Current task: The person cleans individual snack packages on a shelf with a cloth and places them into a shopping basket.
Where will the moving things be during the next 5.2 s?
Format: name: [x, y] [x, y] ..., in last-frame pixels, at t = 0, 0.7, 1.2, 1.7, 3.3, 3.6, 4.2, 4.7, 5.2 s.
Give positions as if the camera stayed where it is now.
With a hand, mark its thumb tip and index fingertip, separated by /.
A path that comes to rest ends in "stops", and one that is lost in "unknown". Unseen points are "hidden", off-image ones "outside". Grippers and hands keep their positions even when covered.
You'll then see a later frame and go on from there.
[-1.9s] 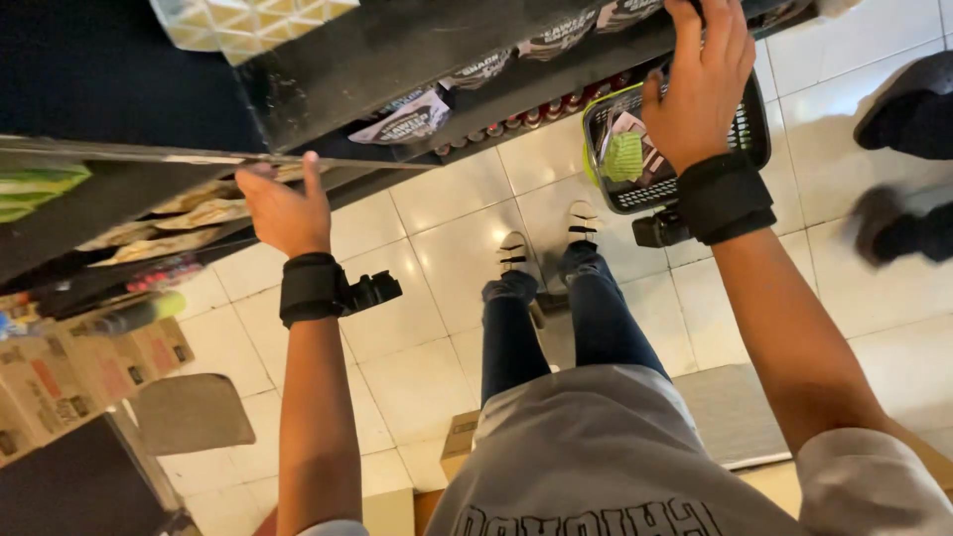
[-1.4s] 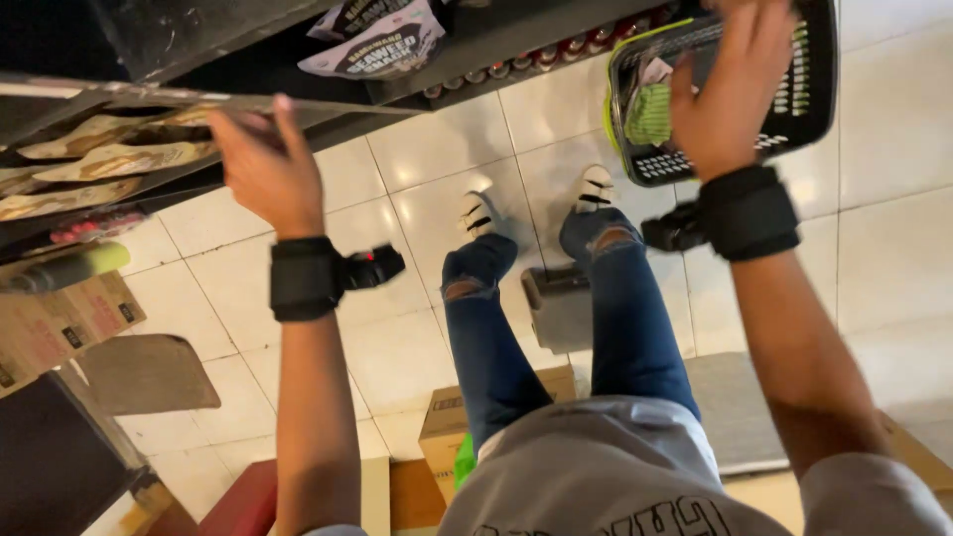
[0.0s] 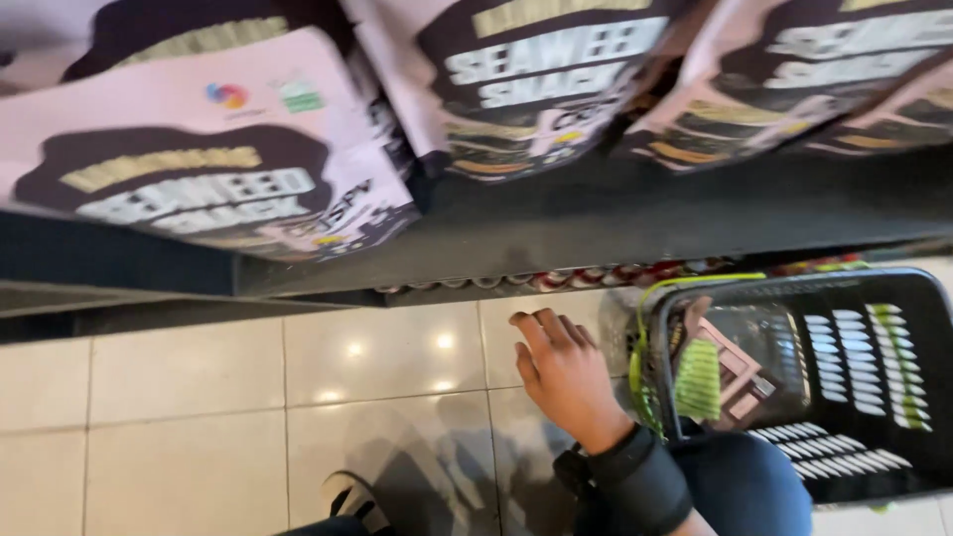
green striped cloth: [697, 380] [697, 380] hidden hidden hidden hidden [672, 331] [772, 330] [765, 324]
pink seaweed snack pouch: [209, 171] [209, 171] [209, 171] [209, 171] [209, 171] [209, 171] [209, 171] [209, 171] [218, 220]
right hand: [519, 351]/[512, 323] [522, 327]/[516, 296] [526, 352]/[523, 323] [549, 338]/[549, 306] [753, 316]/[744, 302] outside [695, 318]/[706, 292] [788, 326]/[809, 306] unknown

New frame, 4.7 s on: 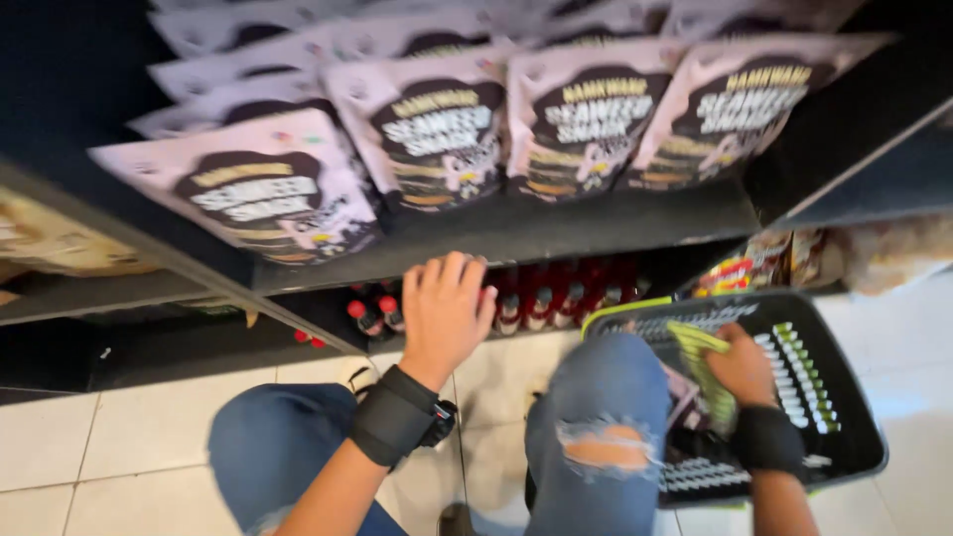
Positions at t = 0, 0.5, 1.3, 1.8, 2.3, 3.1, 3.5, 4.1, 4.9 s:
green striped cloth: [703, 369] [680, 349] [590, 268] [575, 387] [576, 383] [583, 394] [606, 384] [616, 364] [689, 351]
pink seaweed snack pouch: [256, 194] [280, 203] [448, 267] [593, 362] [587, 367] [585, 390] [574, 410] [570, 415] [588, 401]
left hand: [485, 285]/[476, 260] [284, 224]/[161, 198] [349, 273]/[338, 275] [514, 350]/[506, 349] [505, 367]/[503, 364] [519, 422]/[519, 426] [527, 428]/[530, 435] [531, 427]/[521, 443] [532, 415]/[520, 415]

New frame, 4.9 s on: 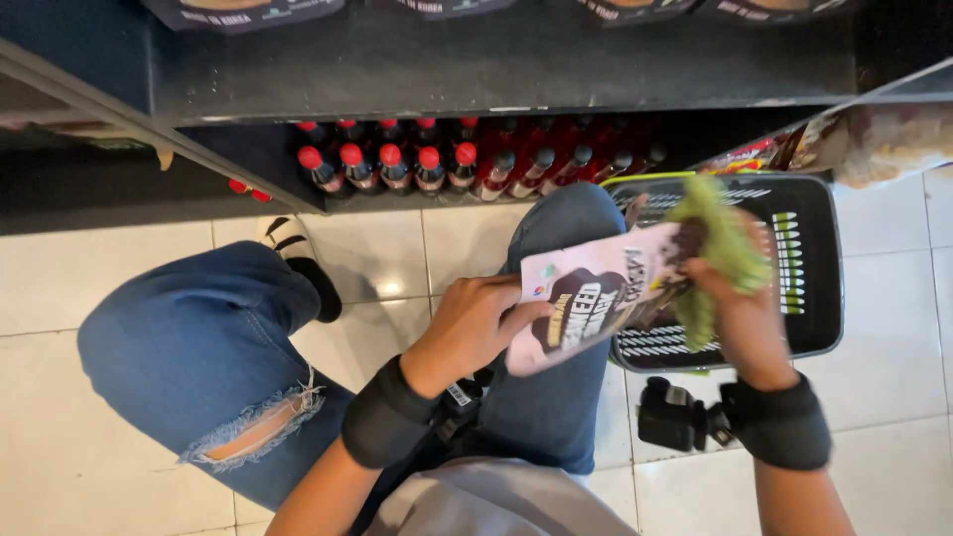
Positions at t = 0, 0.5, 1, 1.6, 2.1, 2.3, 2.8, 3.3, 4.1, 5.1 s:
green striped cloth: [718, 250] [686, 284] [631, 281] [632, 233] [641, 237] [625, 265] [788, 306] [773, 260] outside [589, 301]
pink seaweed snack pouch: [603, 298] [578, 284] [556, 284] [558, 287] [564, 291] [588, 289] [643, 242] stops
pink seaweed snack pouch: [633, 9] [633, 9] [633, 9] [633, 9] [633, 9] [633, 9] [633, 9] [633, 9] outside [547, 278]
left hand: [546, 312]/[528, 311] [485, 320]/[527, 307] [492, 289]/[469, 264] [508, 312]/[505, 274] [522, 311]/[520, 285] [570, 305]/[565, 287] [738, 330]/[720, 321] [717, 271]/[708, 256] outside [490, 258]/[484, 250]
right hand: [680, 269]/[695, 217] [699, 297]/[713, 268] [583, 330]/[566, 280] [571, 281]/[569, 228] [574, 294]/[572, 238] [590, 305]/[592, 244] [761, 325]/[762, 275] [769, 273]/[787, 212] outside [618, 339]/[611, 295]

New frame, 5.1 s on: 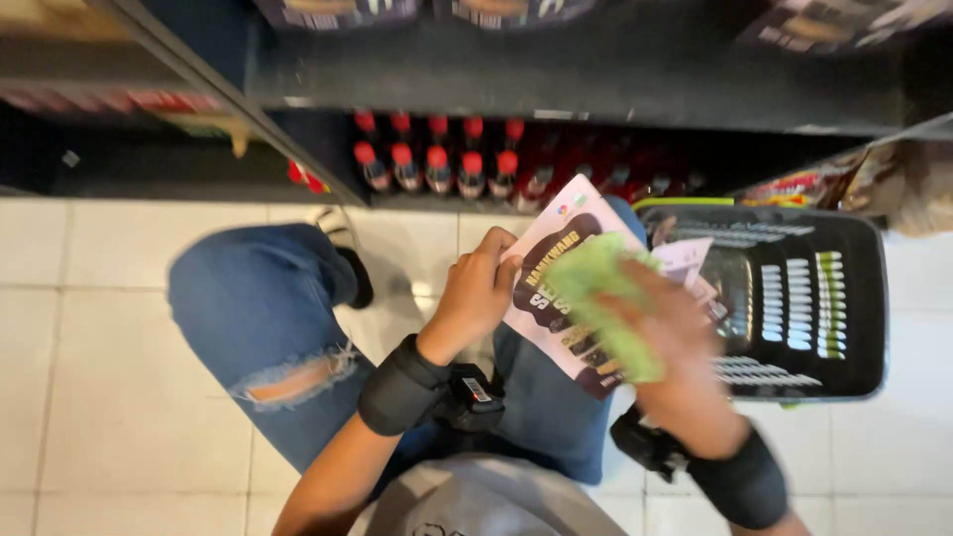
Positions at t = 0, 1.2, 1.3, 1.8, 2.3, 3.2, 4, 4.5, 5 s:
green striped cloth: [608, 298] [569, 285] [550, 328] [609, 276] [591, 292] [604, 235] [601, 322] [754, 282] [607, 280]
pink seaweed snack pouch: [573, 283] [571, 332] [578, 304] [571, 272] [566, 264] [570, 282] [569, 267] [646, 284] [596, 276]
left hand: [519, 254]/[515, 247] [509, 276]/[506, 271] [508, 272]/[506, 269] [505, 258]/[498, 248] [527, 287]/[509, 240] [524, 290]/[510, 236] [513, 271]/[517, 249] [546, 296]/[541, 256] [537, 288]/[539, 268]
right hand: [632, 337]/[629, 293] [553, 345]/[536, 290] [543, 384]/[521, 327] [583, 331]/[581, 276] [573, 347]/[557, 301] [582, 291]/[575, 238] [580, 364]/[577, 323] [689, 307]/[712, 266] [588, 320]/[602, 293]

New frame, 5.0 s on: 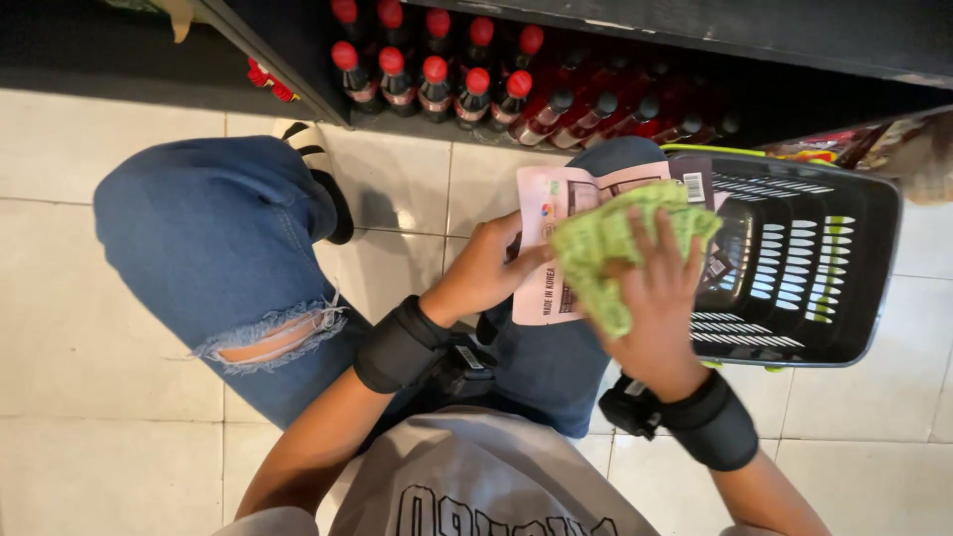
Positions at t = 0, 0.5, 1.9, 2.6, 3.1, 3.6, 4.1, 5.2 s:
green striped cloth: [625, 246] [630, 189] [607, 242] [760, 218] [859, 305] [736, 288] [639, 249] [562, 202]
pink seaweed snack pouch: [603, 238] [590, 248] [618, 208] [612, 241] [770, 265] [757, 289] [742, 318] [742, 318]
left hand: [546, 251]/[549, 228] [546, 258]/[540, 247] [545, 255]/[551, 228] [542, 253]/[538, 231] [724, 298]/[715, 214] [772, 296]/[750, 273] [617, 259]/[639, 205] [538, 260]/[552, 196]
right hand: [600, 289]/[618, 260] [589, 247]/[606, 217] [589, 309]/[583, 270] [735, 242]/[773, 215] [787, 321]/[858, 319] [716, 314]/[763, 299] [652, 262]/[705, 224] [590, 258]/[619, 243]

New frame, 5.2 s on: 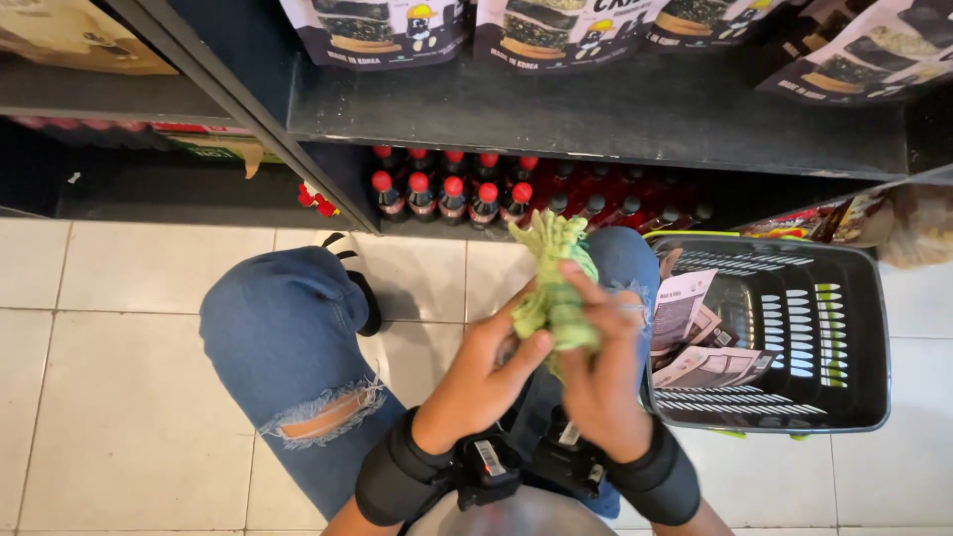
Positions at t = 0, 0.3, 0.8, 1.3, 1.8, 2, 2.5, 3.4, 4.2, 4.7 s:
green striped cloth: [555, 283] [563, 295] [576, 328] [559, 331] [765, 369] [809, 371] outside [617, 335] [621, 305] [720, 308]
pink seaweed snack pouch: [864, 60] [864, 60] [864, 60] [864, 60] [864, 60] [864, 60] [897, 93] [624, 316] [605, 344] [579, 281]
left hand: [541, 331]/[547, 278] [549, 370]/[553, 282] [551, 328]/[558, 309] [548, 324]/[536, 295] [778, 347]/[791, 309] [892, 229]/[917, 168] [943, 52]/[941, 45] [572, 307]/[562, 306] [561, 304]/[550, 313] [533, 299]/[533, 297]
right hand: [584, 327]/[605, 313] [544, 358]/[585, 312] [640, 342]/[641, 281] [590, 349]/[593, 321] [770, 375]/[834, 342] [825, 371]/[915, 350] outside [621, 366]/[611, 324] [648, 341]/[622, 290] [717, 350]/[711, 295]

